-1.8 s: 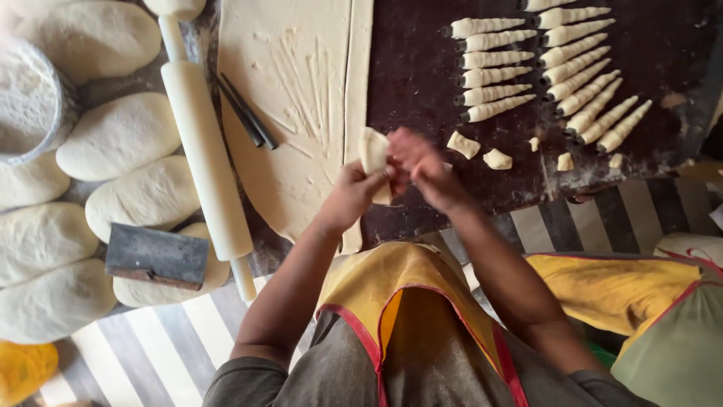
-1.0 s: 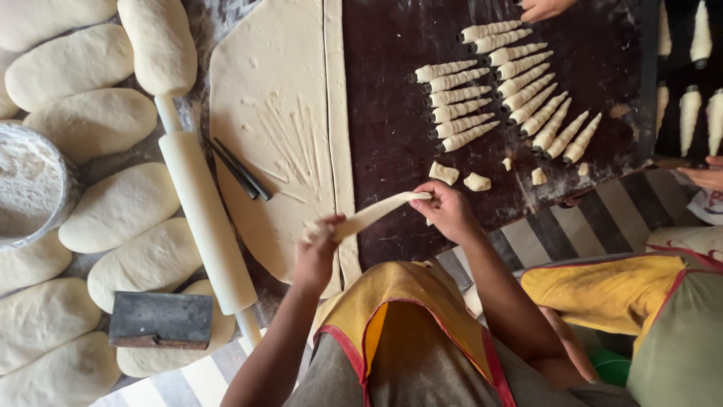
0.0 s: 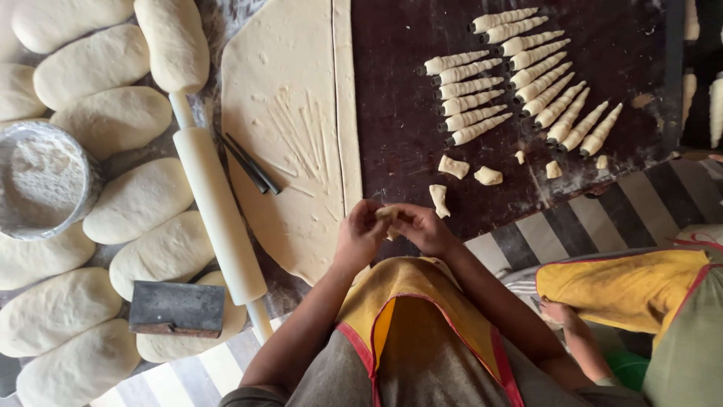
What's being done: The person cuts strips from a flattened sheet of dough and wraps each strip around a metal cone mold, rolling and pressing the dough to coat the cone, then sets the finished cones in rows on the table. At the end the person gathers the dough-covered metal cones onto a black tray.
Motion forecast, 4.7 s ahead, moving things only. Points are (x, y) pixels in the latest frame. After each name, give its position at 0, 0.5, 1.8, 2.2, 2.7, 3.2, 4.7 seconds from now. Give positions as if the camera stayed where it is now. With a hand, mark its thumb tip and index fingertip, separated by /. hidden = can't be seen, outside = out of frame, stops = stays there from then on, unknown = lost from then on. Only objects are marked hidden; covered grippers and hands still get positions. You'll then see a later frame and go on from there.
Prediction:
dough strip: (387, 216) (380, 247) (393, 226) (390, 227) (388, 219) (388, 220) (392, 202)
metal cone mold: (246, 167) (246, 167) (378, 218) (371, 221) (367, 220) (375, 224) (391, 206)
left hand: (388, 218)/(385, 209) (378, 223)/(377, 218) (355, 241)/(355, 226) (353, 240)/(352, 225) (349, 245)/(353, 234) (355, 245)/(363, 239) (363, 229)/(359, 229)
right hand: (395, 221)/(383, 208) (386, 234)/(381, 234) (393, 204)/(386, 195) (395, 197)/(385, 195) (396, 195)/(386, 187) (393, 199)/(381, 191) (386, 210)/(375, 200)

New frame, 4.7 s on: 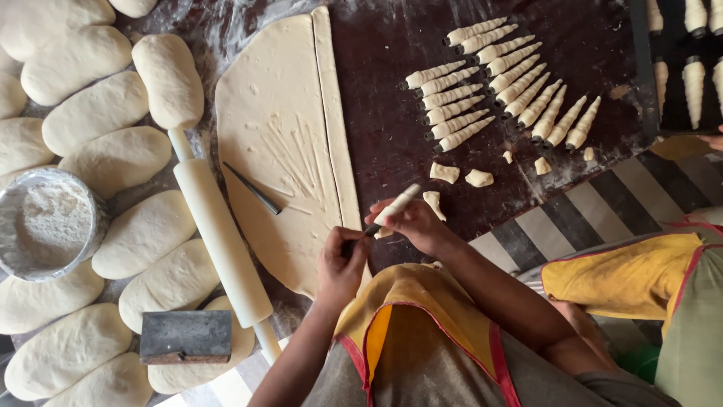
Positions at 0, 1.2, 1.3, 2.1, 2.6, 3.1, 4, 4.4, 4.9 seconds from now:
dough strip: (392, 210) (398, 198) (395, 195) (390, 193) (390, 190) (393, 184) (399, 187) (398, 171) (426, 160)
metal cone mold: (390, 213) (396, 201) (395, 196) (390, 193) (390, 190) (393, 184) (399, 187) (398, 171) (427, 160)
left hand: (366, 238)/(362, 238) (360, 227)/(361, 229) (362, 227)/(363, 226) (366, 230)/(363, 232) (372, 230)/(362, 229) (366, 224)/(364, 224) (381, 226)/(373, 221) (382, 212)/(380, 214) (399, 199)/(403, 198)
right hand: (386, 218)/(376, 209) (384, 221)/(373, 204) (384, 219)/(373, 204) (384, 219)/(374, 204) (381, 214)/(375, 208) (381, 216)/(375, 208) (392, 216)/(382, 214) (402, 205)/(390, 203) (422, 192)/(411, 194)

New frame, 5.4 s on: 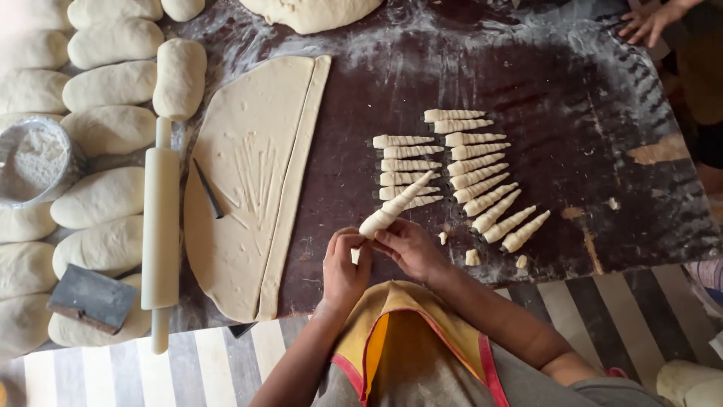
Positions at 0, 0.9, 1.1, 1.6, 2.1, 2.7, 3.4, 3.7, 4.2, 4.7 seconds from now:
dough strip: (393, 208) (402, 148) (408, 122) (399, 110) stops
metal cone mold: (393, 208) (402, 148) (408, 123) (396, 111) stops
metal cone mold: (209, 190) (209, 190) (209, 190) (209, 190) (200, 187) (239, 191) (282, 173) (264, 192) (263, 215) (261, 237)
dough strip: (294, 181) (294, 181) (294, 181) (294, 181) (294, 181) (265, 113) (217, 126) (219, 159) (180, 162) (180, 159)
left hand: (363, 243)/(355, 237) (389, 167)/(384, 155) (392, 137)/(392, 124) (325, 158)/(317, 144) (221, 210)/(206, 204) (252, 223)/(253, 216) (288, 199)/(293, 202) (278, 214)/(279, 210) (256, 236)/(260, 230) (260, 245)/(276, 246)
right hand: (380, 233)/(369, 226) (386, 193)/(403, 173) (399, 190)/(416, 174) (396, 214)/(393, 205) (345, 178)/(341, 175) (330, 60)/(338, 59) (299, 214)/(306, 190) (288, 233)/(289, 230) (297, 217)/(294, 211) (305, 211)/(302, 201)

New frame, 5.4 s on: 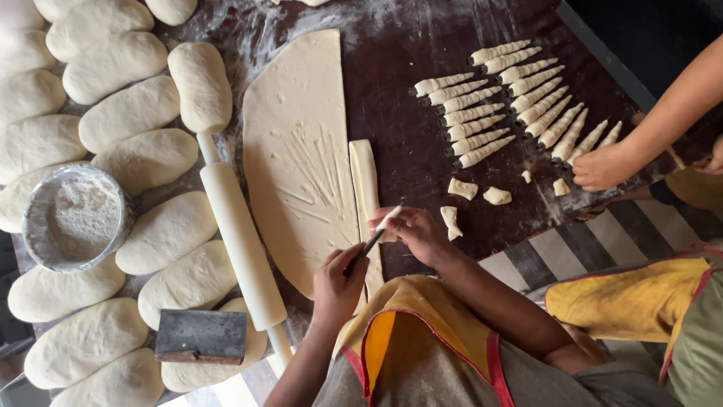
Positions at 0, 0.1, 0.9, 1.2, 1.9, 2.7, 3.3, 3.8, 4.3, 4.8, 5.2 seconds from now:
metal cone mold: (372, 242) (378, 255) (382, 230) (384, 227) (386, 220) (384, 202) (384, 188) (379, 180) (395, 227) (401, 244) (405, 237)
dough strip: (366, 203) (367, 203) (383, 225) (386, 223) (389, 218) (388, 199) (387, 186) (384, 177) (400, 225) (406, 242) (408, 235)
left hand: (367, 263)/(372, 259) (366, 262)/(375, 262) (367, 256)/(363, 255) (365, 254)/(364, 255) (349, 237)/(357, 232) (349, 221)/(355, 219) (353, 208)/(355, 207) (331, 214)/(329, 208) (361, 248)/(357, 240) (358, 248)/(361, 248) (368, 246)/(368, 246)
right hand: (391, 222)/(379, 219) (392, 222)/(379, 217) (385, 230)/(373, 222) (384, 231)/(374, 225) (381, 228)/(374, 216) (373, 217)/(368, 202) (366, 211)/(360, 200) (366, 216)/(359, 207) (382, 256)/(368, 233) (387, 255)/(377, 238) (387, 256)/(375, 240)

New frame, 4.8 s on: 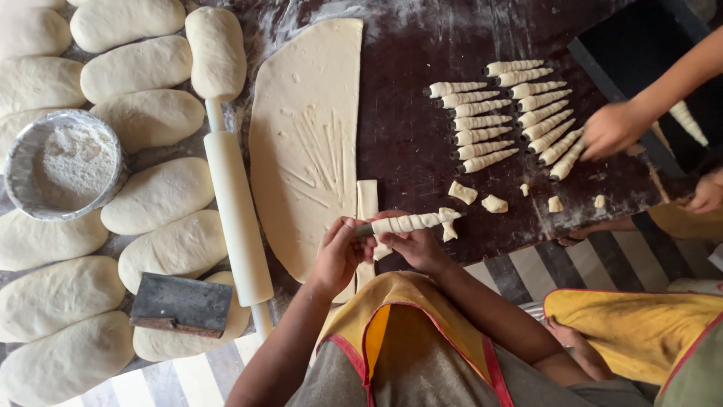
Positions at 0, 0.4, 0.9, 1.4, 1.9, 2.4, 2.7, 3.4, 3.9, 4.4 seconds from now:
metal cone mold: (401, 224) (405, 217) (404, 209) (406, 204) (400, 194) (371, 204) (347, 190) (410, 148) (419, 102) (409, 127)
dough strip: (406, 223) (409, 216) (407, 207) (408, 203) (402, 191) (372, 202) (347, 188) (411, 146) (421, 102) (411, 127)
left hand: (356, 225)/(359, 226) (366, 225)/(366, 225) (364, 220)/(364, 222) (368, 224)/(367, 224) (373, 227)/(367, 224) (367, 230)/(357, 215) (346, 210)/(337, 201) (395, 174)/(387, 160) (403, 130)/(398, 109) (337, 330)/(333, 327)
right hand: (383, 236)/(375, 219) (383, 237)/(373, 220) (382, 226)/(372, 211) (385, 227)/(375, 212) (383, 225)/(376, 208) (360, 246)/(354, 232) (371, 264)/(362, 247) (397, 208)/(399, 190) (432, 202)/(430, 184) (375, 207)/(365, 196)

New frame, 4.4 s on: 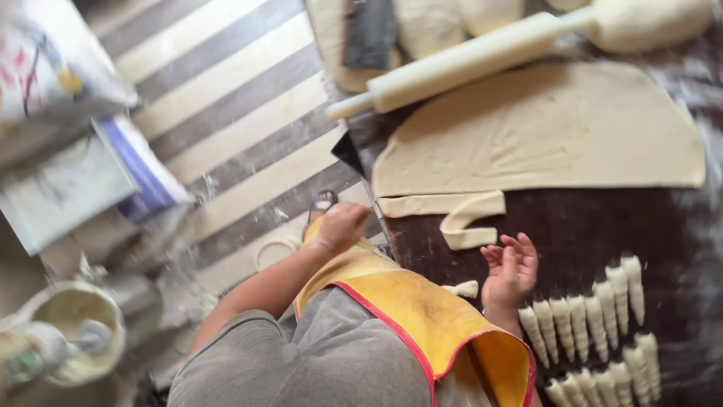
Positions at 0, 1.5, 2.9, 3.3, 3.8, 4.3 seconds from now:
black baking tray: hidden outside (181, 82) (165, 35) outside outside
left hand: (367, 219)/(370, 214) (203, 68)/(205, 64) (166, 135)/(175, 132) (149, 88)/(157, 87) outside outside
right hand: (510, 246)/(520, 233) (283, 8)/outside (219, 60)/(219, 60) (209, 6)/(210, 6) outside outside

